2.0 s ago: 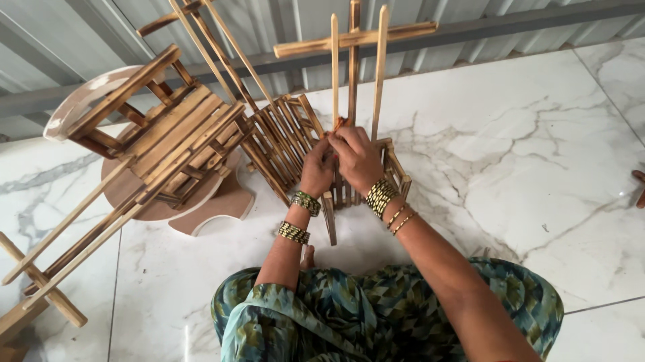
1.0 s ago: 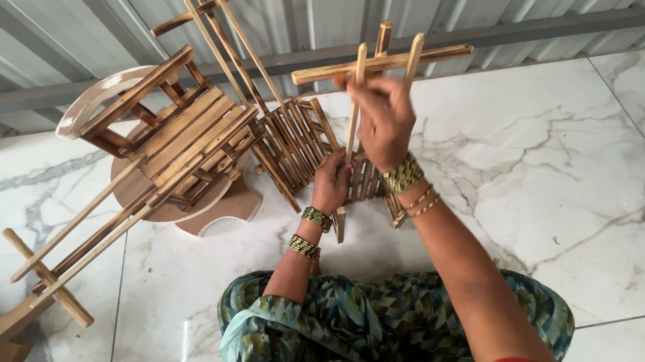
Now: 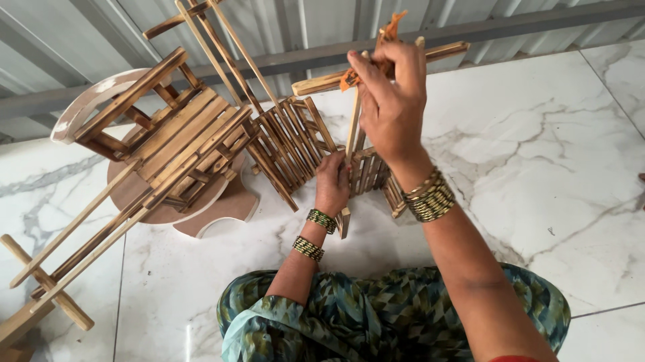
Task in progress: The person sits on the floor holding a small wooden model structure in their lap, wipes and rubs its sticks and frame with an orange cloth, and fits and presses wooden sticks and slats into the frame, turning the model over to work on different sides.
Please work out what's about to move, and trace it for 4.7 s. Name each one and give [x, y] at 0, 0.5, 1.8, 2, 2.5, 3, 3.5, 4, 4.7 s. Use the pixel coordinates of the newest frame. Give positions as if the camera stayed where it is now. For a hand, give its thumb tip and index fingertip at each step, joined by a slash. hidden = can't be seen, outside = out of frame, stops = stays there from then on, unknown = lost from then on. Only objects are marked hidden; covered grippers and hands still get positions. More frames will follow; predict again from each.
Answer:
small orange cloth: [377, 55] [373, 32] [363, 149] [368, 87] [394, 75] [425, 61] [388, 133] [421, 57] [450, 53]
right hand: [362, 76]/[351, 51] [384, 41]/[374, 22] [361, 150]/[361, 148] [371, 108]/[368, 92] [351, 159]/[348, 154] [407, 87]/[417, 85] [389, 141]/[394, 145] [428, 55]/[429, 55] [474, 36]/[450, 37]

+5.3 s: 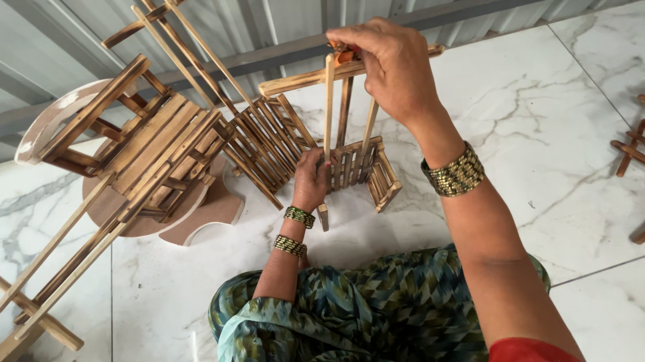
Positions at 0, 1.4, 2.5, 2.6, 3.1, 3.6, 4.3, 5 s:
small orange cloth: [343, 52] [367, 103] [374, 133] [370, 134] [388, 178] [385, 156] [359, 130] hidden
left hand: [326, 164]/[331, 158] [325, 156]/[329, 146] [327, 160]/[324, 148] [327, 162]/[325, 147] [322, 161]/[323, 150] [320, 162]/[322, 149] [320, 160]/[318, 146] [325, 159]/[313, 147]
right hand: [363, 42]/[333, 23] [365, 116]/[367, 103] [378, 136]/[372, 128] [373, 135]/[368, 126] [396, 171]/[389, 169] [389, 147]/[387, 145] [364, 141]/[361, 136] [326, 164]/[323, 159]

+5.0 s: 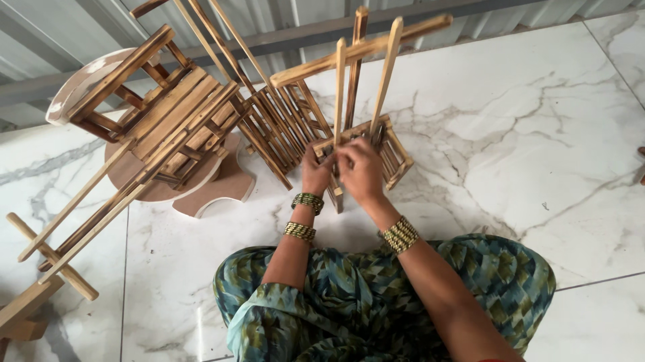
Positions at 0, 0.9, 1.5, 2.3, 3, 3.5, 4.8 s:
wooden cart model with slatted bed and long poles: [352, 132] [349, 126] [355, 112] [366, 117] [370, 114] [362, 109] [346, 106]
small orange cloth: hidden hidden [326, 154] [340, 181] [331, 147] hidden hidden
left hand: [338, 149]/[327, 136] [324, 142]/[328, 136] [308, 127]/[325, 133] [323, 123]/[335, 136] [317, 125]/[334, 133] [304, 125]/[325, 132] [292, 121]/[320, 123]
right hand: [338, 153]/[336, 148] [344, 142]/[343, 135] [332, 152]/[327, 144] [341, 172]/[327, 172] [341, 158]/[333, 151] [331, 141]/[327, 127] [347, 129]/[341, 122]

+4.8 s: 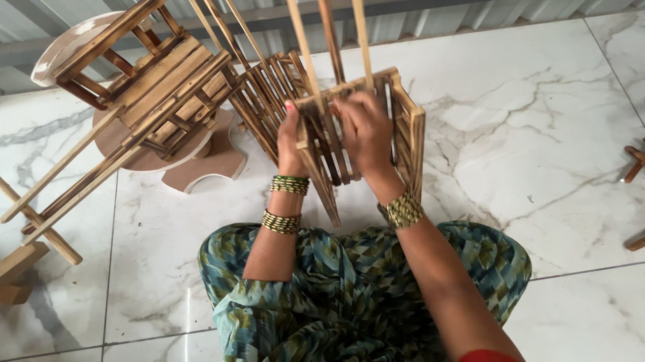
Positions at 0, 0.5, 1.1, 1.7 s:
wooden cart model with slatted bed and long poles: [343, 90] [340, 91] [326, 63] [357, 99]
left hand: [287, 102]/[315, 107] [289, 110]/[316, 117] [268, 90]/[300, 91] [304, 110]/[331, 112]
right hand: [342, 113]/[336, 106] [343, 152]/[332, 143] [351, 187]/[347, 182] [349, 95]/[344, 90]

